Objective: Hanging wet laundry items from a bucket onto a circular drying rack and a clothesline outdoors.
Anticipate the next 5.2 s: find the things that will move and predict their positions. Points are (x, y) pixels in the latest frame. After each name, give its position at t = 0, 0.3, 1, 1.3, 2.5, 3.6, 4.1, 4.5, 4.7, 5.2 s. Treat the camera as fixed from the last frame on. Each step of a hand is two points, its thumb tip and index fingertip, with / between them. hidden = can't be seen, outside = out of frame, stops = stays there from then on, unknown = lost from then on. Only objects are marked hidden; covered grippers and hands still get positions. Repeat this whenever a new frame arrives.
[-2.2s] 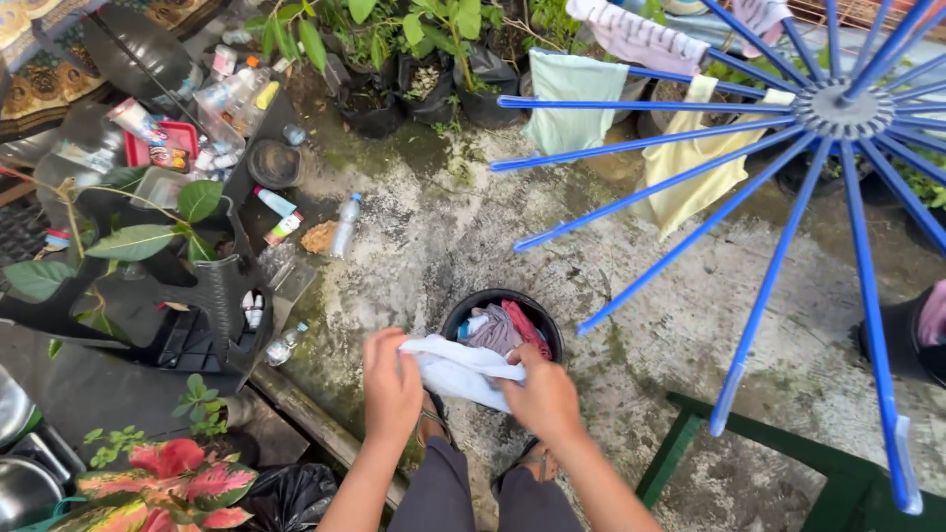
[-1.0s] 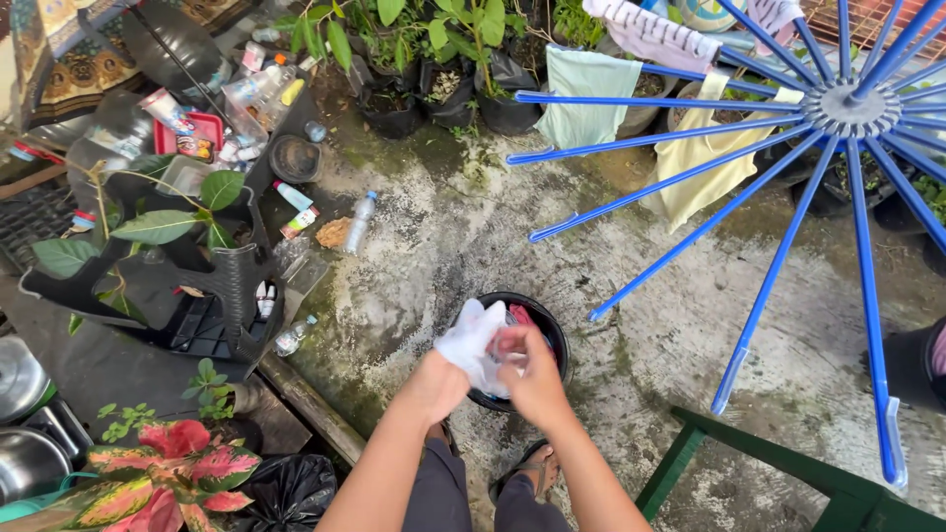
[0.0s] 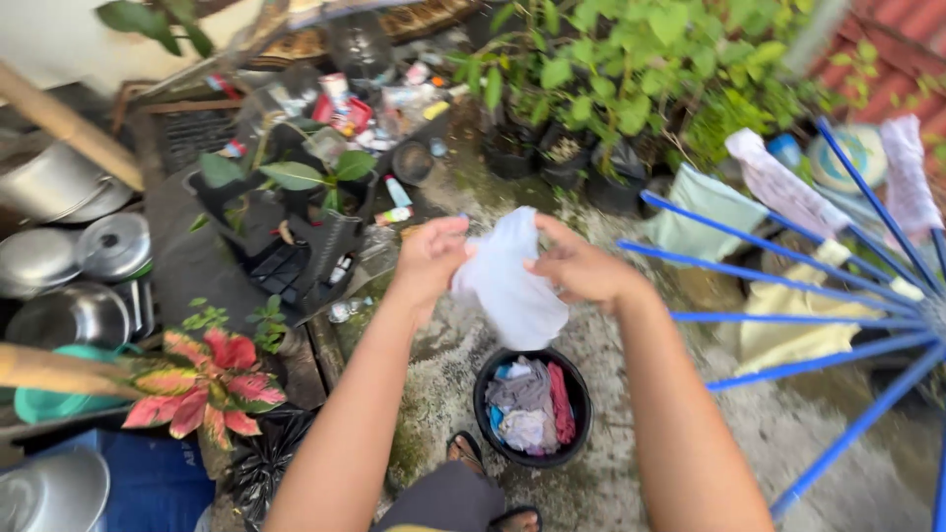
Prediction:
white underwear with small print: (510, 281) (509, 249) (556, 201) (579, 213) (710, 243) (708, 271) (670, 250) (668, 240) (670, 262) (670, 262)
blue circular drying rack: (924, 313) (924, 313) (924, 313) (924, 313) (924, 313) (924, 313) outside outside stops
left hand: (473, 254)/(471, 228) (463, 198)/(469, 163) (552, 219)/(555, 226) (561, 178)/(562, 181) (698, 207)/(711, 197) (690, 241)/(694, 227) (651, 218)/(659, 211) (640, 209)/(642, 196) (618, 219)/(620, 211) (496, 355)/(500, 359)
right hand: (525, 267)/(526, 224) (540, 240)/(534, 249) (573, 188)/(548, 157) (599, 169)/(587, 176) (765, 217)/(754, 215) (758, 256)/(748, 244) (767, 256)/(735, 225) (762, 230)/(736, 195) (718, 249)/(687, 205) (518, 395)/(507, 387)

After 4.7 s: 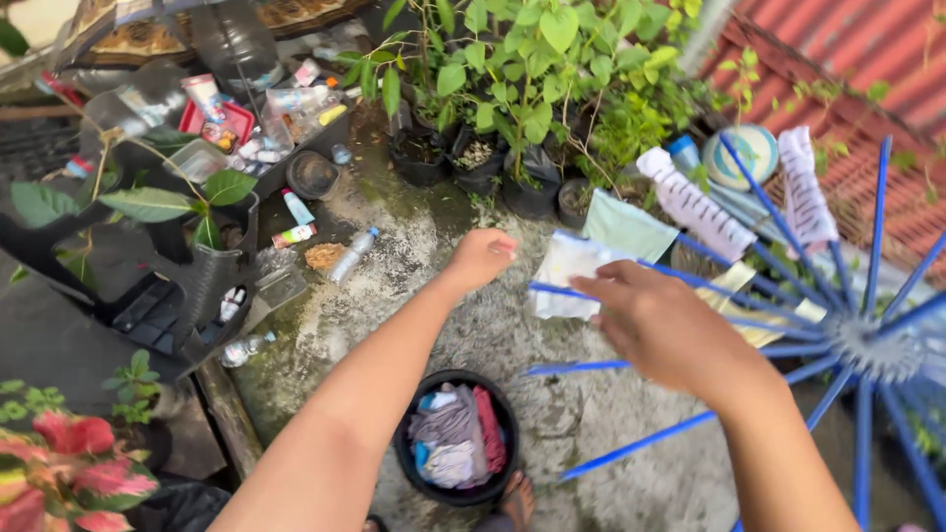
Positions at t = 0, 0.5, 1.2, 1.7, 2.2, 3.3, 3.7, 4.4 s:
white underwear with small print: (566, 275) (566, 275) (566, 275) (566, 275) (566, 275) (579, 301) (591, 328) (578, 359)
stained cream underwear: (451, 464) (451, 464) (442, 468) (455, 429) (455, 377) (537, 276) (587, 265) (598, 314)
blue circular drying rack: (875, 347) (875, 347) (875, 347) (875, 347) (875, 347) (875, 347) (875, 347) (896, 295)
left hand: (515, 257)/(517, 247) (404, 403)/(408, 407) (433, 464)/(427, 450) (429, 409)/(431, 398) (440, 366)/(447, 362) (542, 269)/(536, 231) (602, 261)/(604, 211) (607, 294)/(619, 273)
right hand: (602, 329)/(568, 278) (424, 456)/(412, 446) (450, 476)/(451, 467) (456, 442)/(459, 440) (458, 391)/(473, 363) (566, 290)/(577, 277) (641, 306)/(669, 299) (640, 314)/(646, 319)

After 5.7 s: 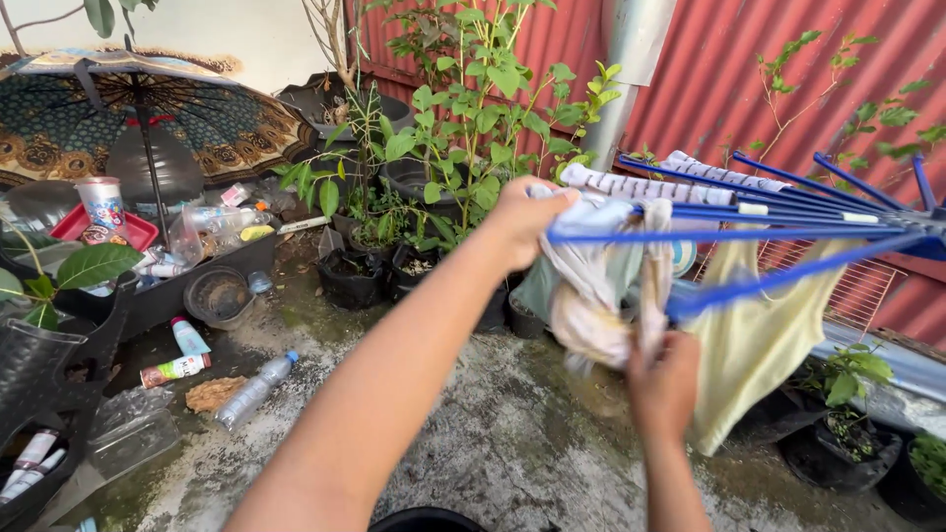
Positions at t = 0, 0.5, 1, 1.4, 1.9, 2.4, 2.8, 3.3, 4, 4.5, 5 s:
white underwear with small print: (584, 251) (589, 263) (519, 291) (537, 294) (534, 314) (534, 314) (534, 314) (534, 314) (534, 314) (548, 294) (585, 309)
stained cream underwear: (606, 310) (642, 311) (657, 295) (622, 300) (678, 302) (715, 293) (739, 312) (731, 302) (770, 326) (674, 295) (674, 295)
blue circular drying rack: (924, 229) (920, 232) (910, 212) (890, 210) (927, 233) (927, 233) (927, 233) (927, 233) (938, 252) (926, 248) (870, 218)
left hand: (576, 195)/(568, 191) (594, 214)/(570, 230) (584, 220)/(572, 228) (563, 227)/(544, 232) (657, 276)/(655, 268) (711, 246)/(705, 232) (738, 267)/(714, 258) (701, 237)/(687, 223) (647, 298)/(666, 262) (555, 248)/(550, 230) (562, 236)/(559, 233)
right hand: (640, 340)/(669, 342) (678, 338)/(667, 325) (692, 317)/(722, 286) (671, 231)/(674, 236) (693, 234)/(691, 224) (767, 242)/(780, 218) (837, 263)/(827, 249) (817, 234)/(814, 224) (857, 273)/(893, 292) (604, 270)/(608, 263) (696, 242)/(708, 243)

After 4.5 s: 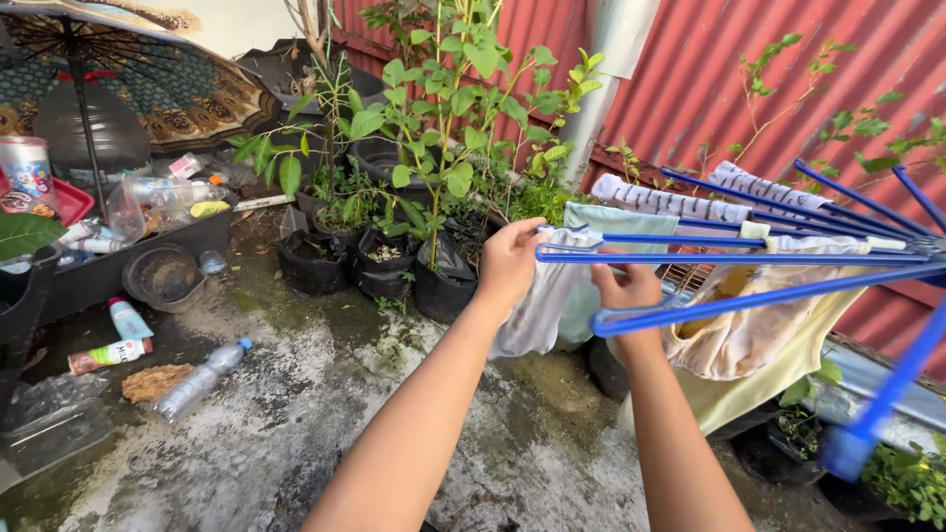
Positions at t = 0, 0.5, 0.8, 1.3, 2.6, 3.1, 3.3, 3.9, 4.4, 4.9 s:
white underwear with small print: (544, 293) (579, 311) (556, 316) (485, 221) stops
mauve shirt: hidden hidden hidden hidden (445, 475) (472, 425) (467, 436) (470, 389) (421, 342) (474, 380)
blue circular drying rack: (928, 259) (887, 226) (892, 229) (667, 193) stops
left hand: (546, 240)/(541, 221) (555, 228)/(552, 225) (557, 239)/(549, 234) (486, 340)/(485, 316) (366, 457)/(358, 438) (365, 274)/(385, 281) (414, 330)/(408, 343) (470, 326)/(462, 305) (402, 232)/(409, 251) (378, 369)/(363, 334)
right hand: (596, 266)/(600, 258) (694, 240)/(706, 243) (714, 243)/(728, 226) (510, 501)/(499, 496) (520, 483)/(530, 398) (605, 463)/(622, 417) (584, 353)/(575, 365) (531, 265)/(528, 247) (575, 234)/(560, 242) (640, 145)/(644, 154)

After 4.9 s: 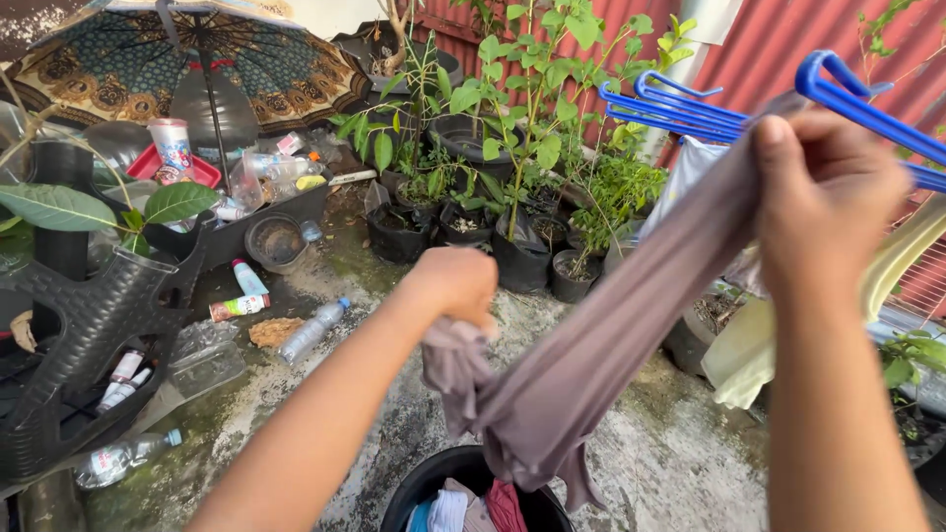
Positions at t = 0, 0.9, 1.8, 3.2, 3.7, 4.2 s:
mauve shirt: (591, 340) (619, 284) (524, 389) (530, 371) (455, 342) (486, 303)
left hand: (493, 332)/(476, 302) (525, 356)/(543, 333) (508, 270)/(543, 296) (550, 280)/(579, 300) (430, 158)/(475, 213) (360, 161)/(391, 182)
right hand: (768, 133)/(769, 141) (803, 112)/(849, 45) (597, 339)/(571, 337) (647, 312)/(621, 359) (481, 456)/(484, 448) (724, 316)/(707, 318)

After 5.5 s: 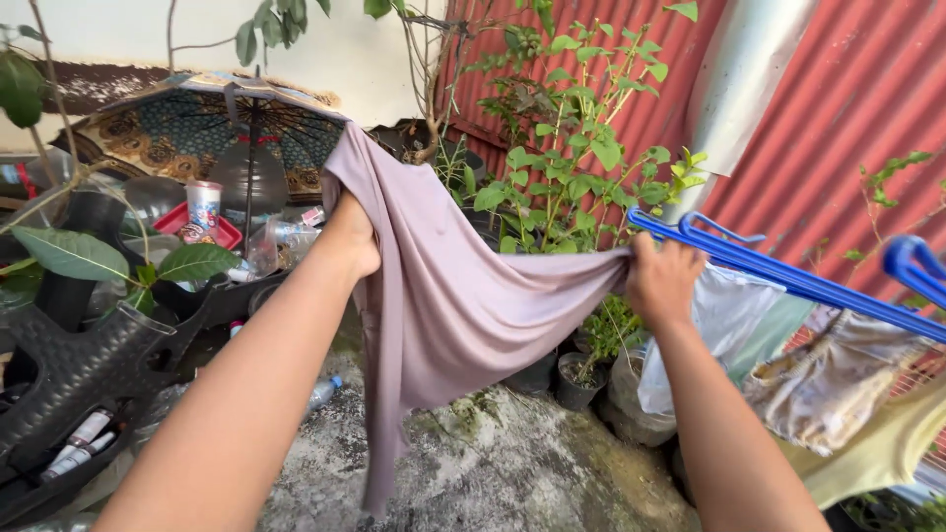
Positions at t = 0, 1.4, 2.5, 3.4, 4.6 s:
mauve shirt: (451, 296) (444, 285) (590, 370) (633, 377) (738, 435)
blue circular drying rack: (872, 303) (872, 303) (872, 303) (872, 303) outside
left hand: (370, 153)/(410, 170) (343, 137)/(381, 122) (525, 248)/(558, 250) (674, 338)/(662, 322) (717, 454)/(720, 437)
right hand: (636, 258)/(636, 245) (618, 229)/(613, 203) (763, 289)/(746, 234) (750, 311)/(729, 278) (919, 355)/(925, 340)

